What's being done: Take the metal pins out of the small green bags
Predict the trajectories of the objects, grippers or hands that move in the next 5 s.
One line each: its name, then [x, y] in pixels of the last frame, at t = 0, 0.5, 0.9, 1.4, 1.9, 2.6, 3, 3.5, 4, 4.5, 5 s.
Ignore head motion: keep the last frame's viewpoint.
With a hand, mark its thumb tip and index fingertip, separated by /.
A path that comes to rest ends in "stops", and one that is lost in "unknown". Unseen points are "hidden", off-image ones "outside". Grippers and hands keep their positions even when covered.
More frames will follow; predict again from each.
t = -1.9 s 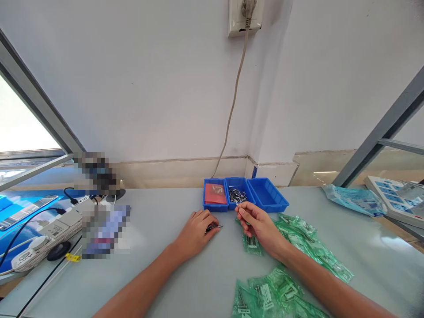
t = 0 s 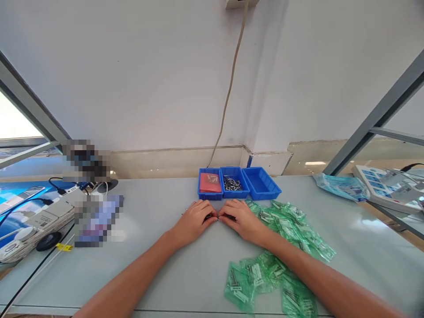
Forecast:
metal pin: [223, 216] [222, 210] [224, 207] [238, 195] [235, 197] [230, 197] [232, 195] [229, 195] [231, 195] [228, 197] [236, 192]
right hand: [221, 216]/[221, 221] [228, 208]/[228, 213] [230, 201]/[232, 212] [237, 191]/[243, 207] [235, 193]/[237, 200] [232, 199]/[235, 200] [234, 198]/[233, 200] [231, 198]/[234, 201] [234, 196]/[232, 202] [231, 199]/[233, 205] [238, 190]/[234, 190]

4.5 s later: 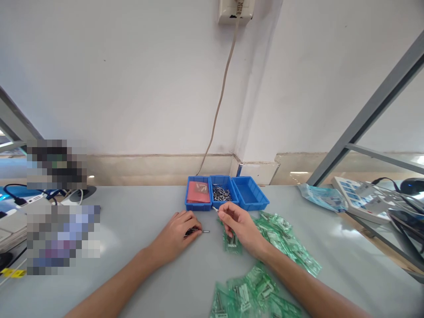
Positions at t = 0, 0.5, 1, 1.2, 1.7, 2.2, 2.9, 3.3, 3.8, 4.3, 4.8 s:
metal pin: [216, 209] [224, 203] [212, 228] [211, 230] [212, 219] [220, 213] [223, 211] [224, 211] [223, 213] [218, 213] [218, 212]
right hand: [219, 212]/[221, 217] [226, 202]/[222, 201] [213, 231]/[209, 228] [212, 231]/[210, 230] [218, 219]/[219, 221] [222, 210]/[228, 215] [224, 205]/[222, 208] [225, 205]/[220, 208] [222, 207]/[219, 209] [219, 211]/[213, 211] [219, 210]/[219, 220]

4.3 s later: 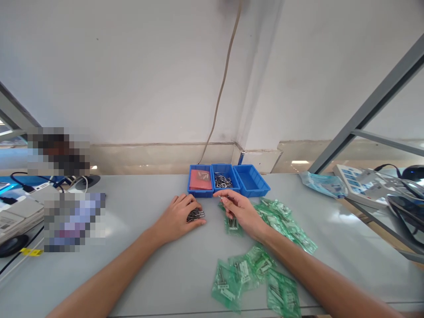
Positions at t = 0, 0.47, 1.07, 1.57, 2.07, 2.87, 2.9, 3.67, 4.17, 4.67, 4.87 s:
metal pin: [221, 198] [220, 198] [221, 203] [222, 194] [218, 198] [223, 192] [224, 193] [222, 195] [228, 190] [218, 217] [216, 217]
right hand: [222, 197]/[215, 196] [221, 195]/[221, 205] [219, 202]/[222, 204] [224, 192]/[222, 199] [221, 200]/[222, 201] [225, 192]/[223, 198] [225, 191]/[223, 198] [222, 196]/[224, 200] [229, 187]/[226, 190] [213, 219]/[208, 220] [212, 220]/[206, 221]

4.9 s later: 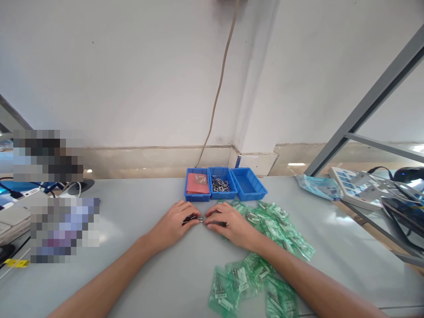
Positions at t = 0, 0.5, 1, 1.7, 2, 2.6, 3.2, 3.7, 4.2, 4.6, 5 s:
metal pin: [213, 222] [212, 222] [212, 221] [209, 212] [209, 212] [207, 215] [208, 218] [209, 210] [209, 209] [212, 203] [212, 204]
right hand: [209, 225]/[204, 226] [209, 227]/[202, 225] [209, 224]/[200, 224] [215, 211]/[208, 214] [217, 209]/[209, 213] [212, 216]/[201, 216] [210, 221]/[202, 219] [212, 213]/[208, 209] [217, 207]/[215, 212] [220, 204]/[213, 207] [218, 206]/[214, 207]

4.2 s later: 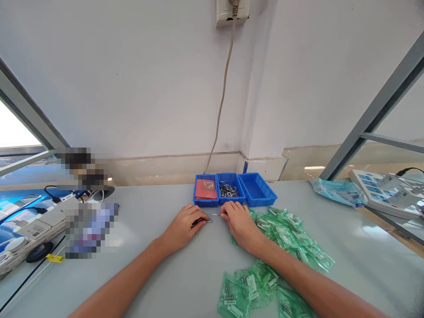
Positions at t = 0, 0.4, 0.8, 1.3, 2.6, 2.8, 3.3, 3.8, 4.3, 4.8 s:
metal pin: [217, 215] [220, 209] [220, 209] [220, 208] [221, 206] stops
metal pin: hidden hidden [197, 220] [195, 217] [194, 214] stops
left hand: [205, 220]/[209, 221] [205, 220]/[206, 220] [205, 220]/[205, 221] [202, 214]/[205, 214] [199, 211]/[204, 212] stops
right hand: [225, 212]/[223, 218] [227, 209]/[221, 212] [226, 211]/[222, 212] stops

